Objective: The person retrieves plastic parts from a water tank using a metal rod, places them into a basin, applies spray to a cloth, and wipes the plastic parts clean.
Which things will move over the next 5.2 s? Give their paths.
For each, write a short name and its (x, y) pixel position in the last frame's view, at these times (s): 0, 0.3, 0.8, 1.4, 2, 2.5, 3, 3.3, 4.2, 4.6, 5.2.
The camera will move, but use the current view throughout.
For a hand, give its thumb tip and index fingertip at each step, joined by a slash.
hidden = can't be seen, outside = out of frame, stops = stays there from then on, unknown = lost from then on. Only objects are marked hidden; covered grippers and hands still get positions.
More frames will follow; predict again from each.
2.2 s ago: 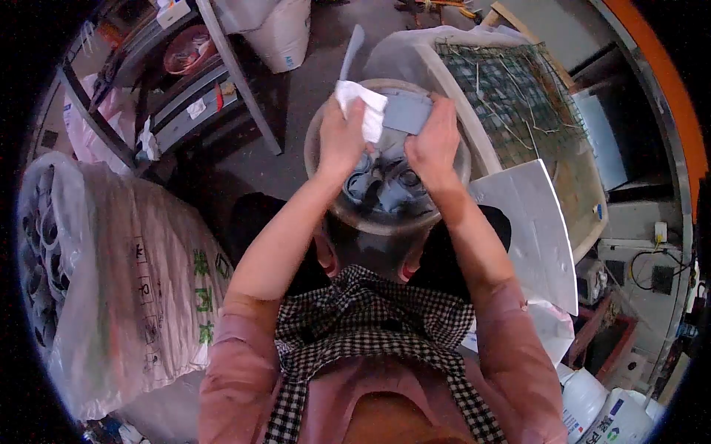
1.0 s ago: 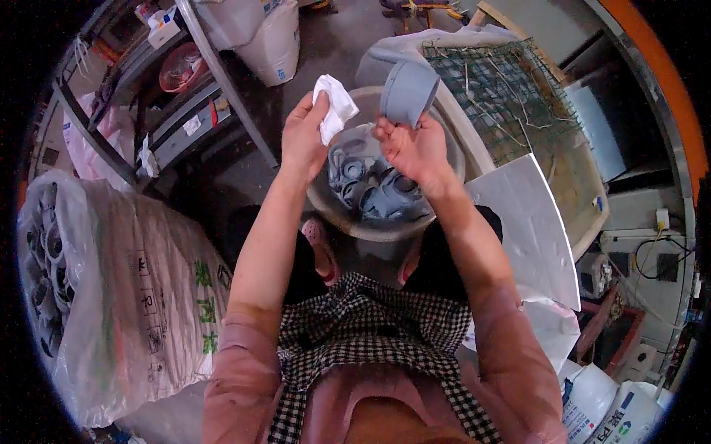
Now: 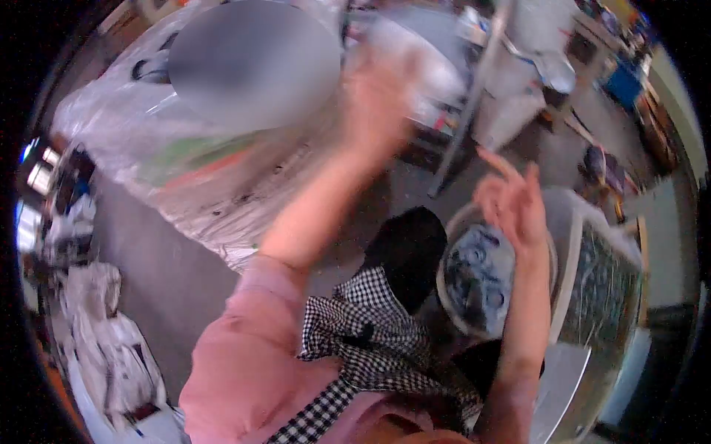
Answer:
white cloth: (420, 67) (478, 128) (522, 193) (532, 224) (526, 218) (534, 215) (545, 280) (551, 270) (555, 228) (552, 262) (554, 214)
gray plastic part with curved handle: hidden hidden (469, 275) (551, 253) (490, 273) (507, 298) (564, 250) (579, 248) (565, 254) (533, 278) (550, 263)
left hand: (412, 89)/(408, 72) (376, 81)/(369, 75) (529, 179)/(521, 187) (538, 214)/(533, 225) (533, 207)/(527, 215) (542, 203)/(535, 211) (544, 275)/(548, 271) (552, 267)/(557, 263) (560, 224)/(553, 218) (557, 264)/(559, 249) (562, 217)/(562, 211)
right hand: (531, 167)/(489, 157) (533, 228)/(535, 230) (467, 278)/(467, 267) (541, 260)/(565, 254) (489, 280)/(505, 270) (502, 307)/(503, 312) (568, 260)/(577, 257) (566, 266)/(592, 249) (560, 267)/(579, 249) (551, 273)/(546, 260) (566, 271)/(562, 257)

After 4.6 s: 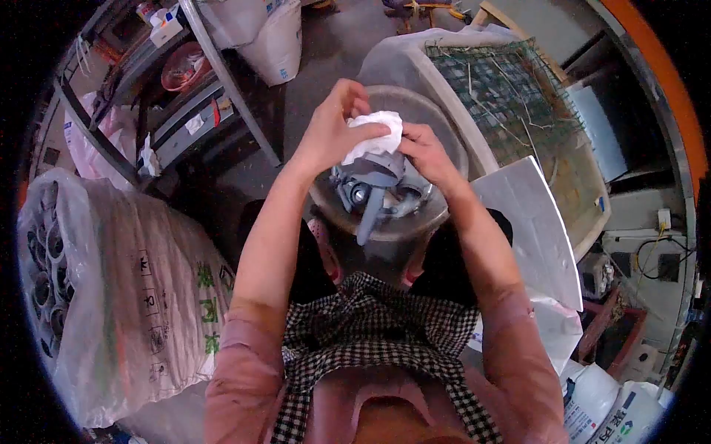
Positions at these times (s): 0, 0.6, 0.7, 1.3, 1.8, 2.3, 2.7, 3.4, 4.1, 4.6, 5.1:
white cloth: (375, 133) (321, 95) (366, 125) (345, 123) (353, 139) (387, 142) (348, 96) (283, 82) (359, 106) (287, 102) (323, 101)
gray plastic part with curved handle: (377, 164) (380, 133) (384, 138) (376, 127) (392, 131) (398, 126) (380, 148) (373, 161) (382, 159) (377, 162) (374, 180)
left hand: (381, 130)/(369, 114) (331, 87)/(328, 82) (365, 112)/(355, 101) (343, 101)/(344, 103) (361, 122)/(348, 122) (380, 129)/(373, 121) (345, 78)/(333, 66) (275, 68)/(301, 53) (344, 81)/(351, 74) (290, 75)/(337, 65) (315, 92)/(324, 97)
right hand: (390, 142)/(375, 133) (404, 123)/(389, 113) (400, 126)/(387, 115) (386, 166)/(356, 147) (395, 148)/(396, 101) (398, 138)/(408, 108) (390, 155)/(388, 128) (378, 166)/(383, 135) (387, 159)/(383, 130) (377, 165)/(381, 135) (393, 199)/(388, 180)

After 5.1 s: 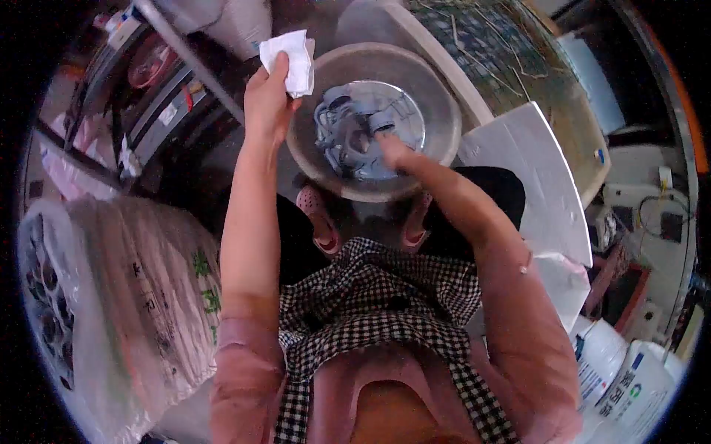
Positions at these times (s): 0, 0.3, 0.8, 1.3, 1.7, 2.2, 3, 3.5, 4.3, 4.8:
white cloth: (291, 61) (319, 66) (477, 108) (408, 92) (437, 111) (477, 127) (492, 129) (497, 125) (509, 146) (498, 142)
gray plastic part with curved handle: (361, 139) (362, 132) (533, 150) (418, 139) hidden hidden hidden hidden hidden hidden
long metal rod: hidden hidden (581, 168) (581, 168) (581, 168) (581, 168) (581, 168) (585, 173) (543, 158) (597, 181)
left hand: (280, 52)/(292, 57) (319, 61)/(323, 61) (482, 97)/(478, 96) (412, 84)/(409, 83) (436, 108)/(459, 115) (476, 117)/(479, 115) (502, 125)/(499, 118) (504, 122)/(499, 116) (515, 143)/(510, 138) (503, 141)/(500, 136)
right hand: (383, 156)/(376, 138) (378, 151)/(370, 128) (538, 153)/(552, 136) (419, 154)/(433, 132) (453, 119)/(456, 84) (493, 121)/(487, 120) (512, 197)/(511, 195) (597, 237)/(599, 230) (562, 227)/(565, 223) (606, 243)/(608, 237)

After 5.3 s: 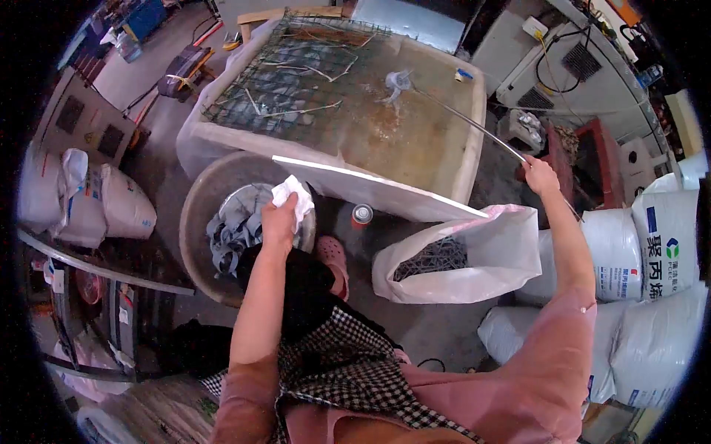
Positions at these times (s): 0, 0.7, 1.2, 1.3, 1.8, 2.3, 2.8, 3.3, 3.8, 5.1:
long metal rod: (494, 138) (487, 136) (438, 135) (420, 128) (382, 112) (422, 131) (386, 124) (406, 143) (357, 128) (407, 146)
gray plastic part with curved handle: (397, 83) (385, 84) (367, 104) (352, 103) hidden hidden hidden hidden hidden hidden
right hand: (528, 164)/(528, 158) (524, 163)/(525, 157) (477, 156)/(476, 151) (462, 150)/(462, 146) (410, 123)/(411, 122) (492, 164)/(490, 156) (435, 138)/(434, 135) (468, 159)/(467, 154) (396, 135)/(395, 133) (467, 166)/(465, 160)

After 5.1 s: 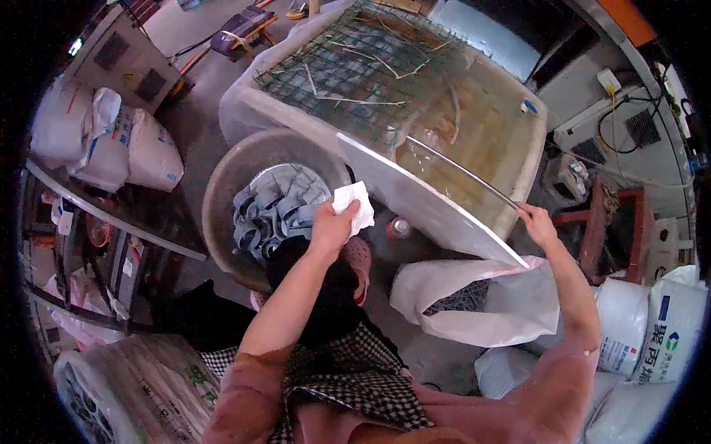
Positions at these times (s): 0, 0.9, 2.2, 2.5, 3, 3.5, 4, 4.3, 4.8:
white cloth: (354, 206) (344, 204) (331, 198) (338, 197) (340, 214) (347, 220) (341, 229) (340, 220) (336, 201)
long metal rod: (467, 173) (474, 175) (444, 141) (462, 180) stops
orange spray can: (397, 229) (397, 229) (397, 229) (397, 229) (397, 229) (397, 229) (401, 229) (396, 224) (369, 213)
left hand: (357, 202)/(357, 196) (347, 200)/(348, 195) (328, 196)/(333, 188) (332, 193)/(339, 188) (331, 219)/(343, 205) (337, 212)/(342, 203) (339, 219)/(338, 215) (341, 217)/(339, 210) (337, 204)/(333, 190)
right hand: (520, 211)/(519, 204) (527, 223)/(526, 215) (516, 198)/(517, 188) (493, 172)/(491, 158) (367, 226)/(367, 223) (353, 230)/(365, 204) (395, 230)/(422, 225) (384, 223)/(408, 214) (358, 219)/(382, 196)

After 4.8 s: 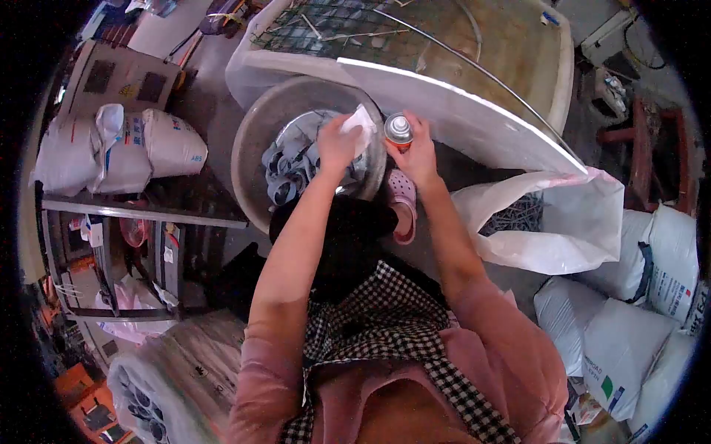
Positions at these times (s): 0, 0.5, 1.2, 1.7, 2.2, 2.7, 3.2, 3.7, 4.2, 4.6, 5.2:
white cloth: (359, 128) (378, 118) (378, 124) (376, 123) (376, 119) (373, 118) (375, 126) (376, 127) (375, 126) (378, 128) (267, 153)
orange spray can: (399, 134) (397, 138) (396, 142) (407, 158) (400, 171) (403, 161) (395, 143) (395, 144) (394, 146) (397, 144) (423, 161)
left hand: (361, 129)/(353, 117) (373, 129)/(373, 115) (372, 132)/(373, 116) (369, 129)/(369, 114) (372, 124)/(373, 107) (367, 126)/(367, 109) (371, 134)/(374, 118) (371, 136)/(374, 120) (369, 135)/(373, 119) (368, 134)/(371, 118) (252, 148)/(263, 139)
right hand: (387, 141)/(408, 111) (391, 148)/(397, 116) (390, 151)/(395, 118) (389, 151)/(400, 117) (404, 150)/(410, 112) (387, 145)/(400, 108) (387, 156)/(389, 121) (388, 155)/(390, 120) (388, 156)/(389, 122) (391, 156)/(394, 122) (415, 165)/(428, 145)

